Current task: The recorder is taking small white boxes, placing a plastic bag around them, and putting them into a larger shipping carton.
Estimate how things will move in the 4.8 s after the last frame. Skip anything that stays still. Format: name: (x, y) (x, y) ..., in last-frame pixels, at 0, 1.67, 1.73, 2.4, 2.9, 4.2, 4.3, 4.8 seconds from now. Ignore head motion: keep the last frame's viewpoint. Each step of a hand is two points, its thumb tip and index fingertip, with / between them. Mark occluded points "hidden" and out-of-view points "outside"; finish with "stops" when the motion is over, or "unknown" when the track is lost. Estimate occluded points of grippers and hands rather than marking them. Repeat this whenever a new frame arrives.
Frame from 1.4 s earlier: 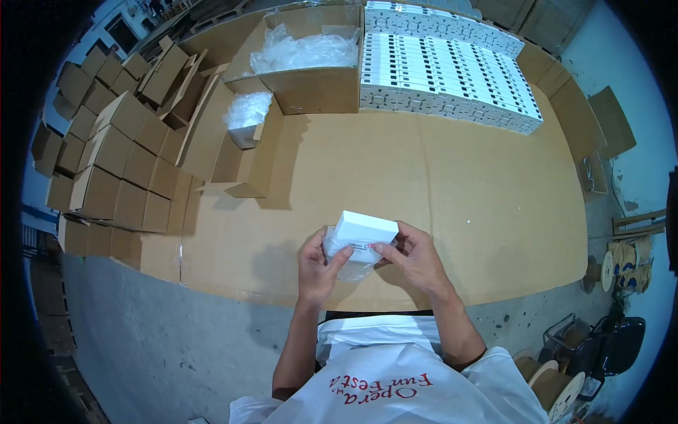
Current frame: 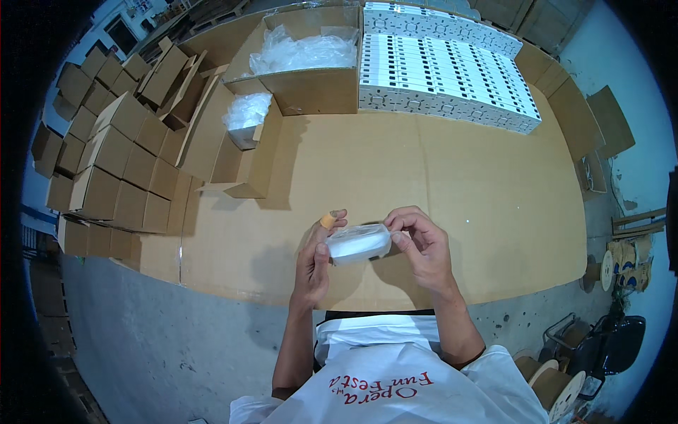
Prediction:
small white box: (359, 245) (368, 237) (369, 237) (359, 204) (231, 131) (242, 147) (244, 147) (247, 150)
clear plastic bag: (359, 242) (364, 233) (366, 234) (352, 204) (230, 128) (240, 142) (242, 142) (245, 145)
left hand: (322, 243)/(338, 213) (337, 221)/(349, 221) (336, 220)/(349, 217) (323, 240)/(298, 206) (295, 244)/(287, 228) (289, 241)/(282, 224) (290, 241)/(284, 224) (288, 247)/(281, 231)
right hand: (392, 234)/(390, 231) (390, 236)/(379, 226) (388, 237)/(379, 226) (356, 209)/(355, 199) (216, 133)/(215, 122) (225, 144)/(211, 140) (227, 146)/(213, 139) (222, 154)/(221, 146)

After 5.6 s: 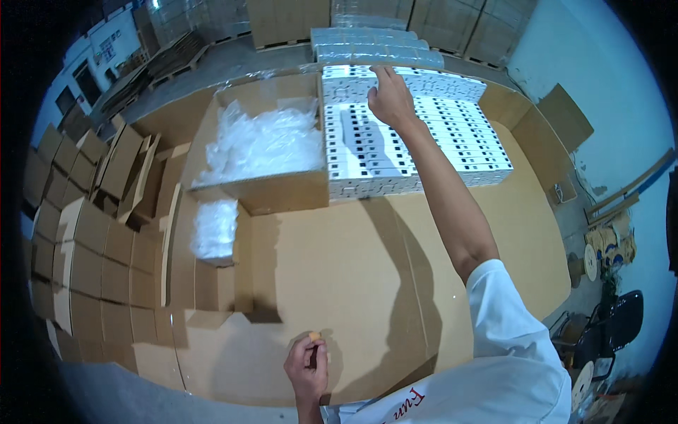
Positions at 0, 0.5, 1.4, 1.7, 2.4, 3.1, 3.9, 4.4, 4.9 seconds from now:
small white box: (364, 73) (378, 75) (375, 292) (370, 326) (367, 317) (366, 311) stops
clear plastic bag: hidden hidden hidden hidden hidden hidden hidden (286, 153) (276, 141)
left hand: (322, 346)/(317, 339) (323, 337)/(320, 330) (341, 332)/(359, 331) (350, 345)/(365, 341) (357, 348)/(349, 331) (279, 196)/(272, 179) (280, 127)/(275, 114) (295, 162)/(277, 167) (264, 146)/(249, 128)
right hand: (373, 88)/(371, 68) (394, 79)/(387, 64) (399, 317)/(392, 306) (393, 358)/(390, 352) (392, 341)/(398, 333) (390, 329)/(396, 301) (401, 302)/(408, 279) (401, 322)/(406, 301) (407, 334)/(414, 310)

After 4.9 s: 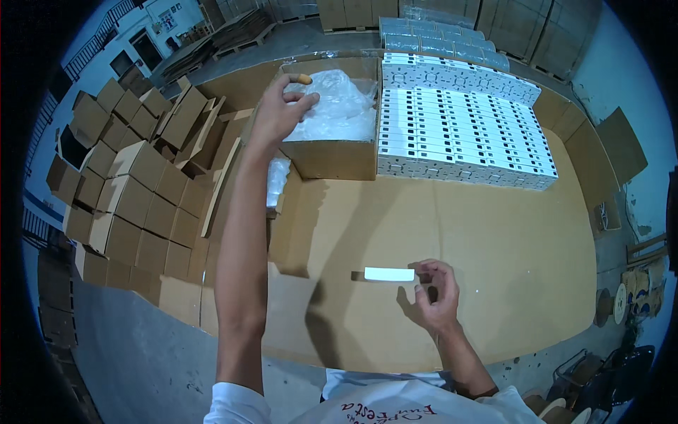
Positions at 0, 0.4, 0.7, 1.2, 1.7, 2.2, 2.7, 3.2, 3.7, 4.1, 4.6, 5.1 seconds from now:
small white box: (389, 275) (389, 275) (389, 275) (389, 275) (389, 275) (389, 275) (389, 275) (389, 275) (389, 275) (386, 272) (389, 294) (387, 306)
clear plastic bag: (328, 98) (357, 268) (374, 339) (379, 364) (373, 349) (382, 362) (370, 373) (375, 357) (370, 347) (369, 345) (368, 346) (365, 348)
left hand: (318, 99)/(308, 86) (333, 273)/(322, 241) (362, 351)/(345, 316) (354, 363)/(343, 342) (350, 347)/(344, 323) (372, 364)/(377, 346) (373, 359)/(374, 345) (377, 362)/(357, 329) (370, 362)/(363, 330) (368, 359)/(361, 331) (368, 357)/(360, 329) (367, 352)/(359, 329)
right hand: (415, 289)/(426, 266) (385, 329)/(407, 313) (383, 362)/(387, 359) (405, 370)/(410, 366) (386, 372)/(386, 366) (396, 358)/(397, 355) (394, 365)/(393, 355) (390, 365)/(393, 357) (391, 337)/(390, 320) (397, 302)/(395, 292) (409, 326)/(418, 321) (406, 327)/(414, 322)

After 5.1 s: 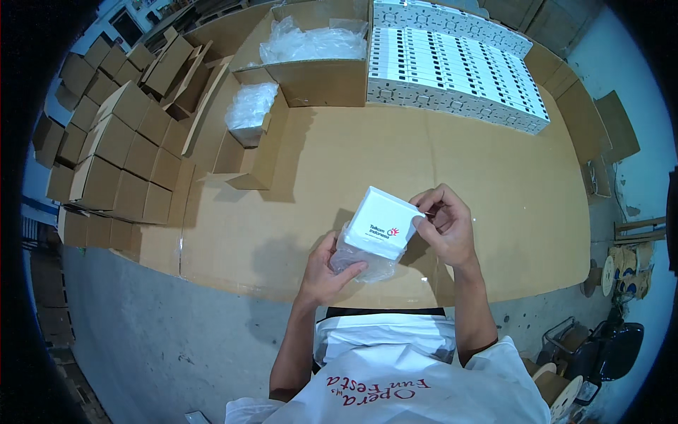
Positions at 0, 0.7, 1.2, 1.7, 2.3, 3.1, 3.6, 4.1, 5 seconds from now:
small white box: (383, 225) (365, 229) (374, 226) (376, 228) (374, 221) (368, 235) (374, 222) (376, 219) (231, 118)
clear plastic bag: (362, 262) (365, 245) (372, 236) (374, 230) (374, 218) (369, 242) (374, 218) (376, 217) (236, 114)
left hand: (366, 266)/(355, 239) (363, 237)/(357, 222) (356, 221)/(355, 209) (348, 211)/(360, 199) (338, 207)/(353, 197) (356, 260)/(363, 250) (350, 211)/(361, 214) (352, 215)/(358, 201) (288, 242)/(283, 225)
right hand: (414, 219)/(422, 212) (393, 215)/(397, 208) (396, 224)/(390, 218) (409, 213)/(399, 201) (414, 216)/(411, 210) (400, 253)/(393, 244) (406, 219)/(400, 203) (394, 226)/(392, 207) (214, 123)/(220, 113)

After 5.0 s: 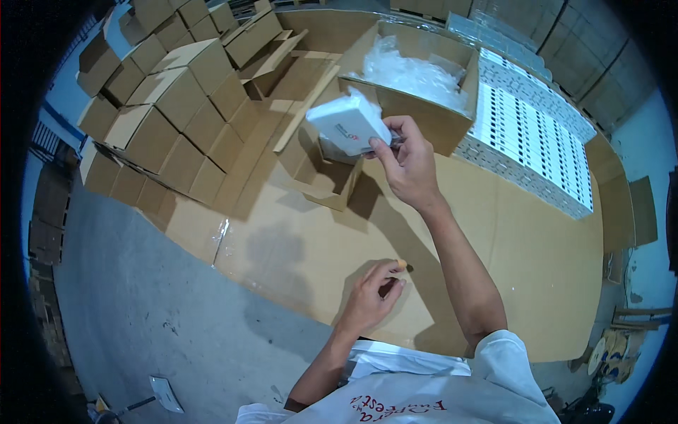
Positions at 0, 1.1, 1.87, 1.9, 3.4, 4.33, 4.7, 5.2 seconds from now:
small white box: (349, 125) (335, 158) (339, 148) stops
clear plastic bag: (350, 121) (335, 151) (339, 142) stops
small white box: hidden hidden hidden hidden (554, 91) (483, 230) (477, 236) (474, 240)
left hand: (401, 282)/(399, 264) (399, 274)/(398, 261) (421, 270)/(418, 257) (421, 269)/(419, 256) (479, 233)/(481, 227) (487, 223)/(492, 230) (483, 244)/(483, 229) (477, 249)/(478, 231)
right hand: (374, 140)/(380, 130) (348, 154)/(341, 143) (372, 159)/(377, 142) (376, 158)/(379, 140) (569, 95)/(568, 89) (512, 253)/(520, 240) (508, 258)/(515, 255) (505, 258)/(511, 251)

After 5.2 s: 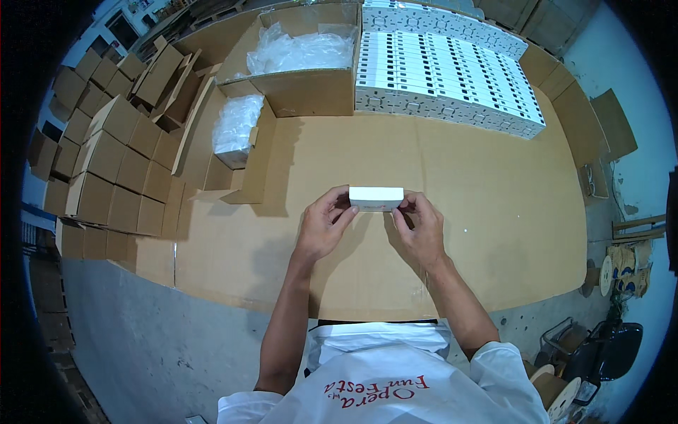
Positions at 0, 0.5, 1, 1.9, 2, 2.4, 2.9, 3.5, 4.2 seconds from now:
clear plastic bag: hidden hidden hidden (316, 8) (316, 0) (316, 27) (370, 260) (381, 284) (381, 296)
left hand: (354, 209)/(352, 189) (341, 204)/(336, 179) (299, 27)/(293, 24) (303, 10)/(303, 13) (300, 5)/(301, 7) (279, 41)/(284, 36) (341, 263)/(344, 248) (360, 283)/(363, 273) (365, 279)/(361, 255)
right hand: (396, 210)/(401, 200) (382, 207)/(392, 185) (388, 187)/(400, 156) (408, 171)/(418, 148) (409, 174)/(419, 151) (418, 199)/(429, 170) (404, 266)/(416, 241) (388, 272)/(390, 261) (379, 279)/(381, 272)

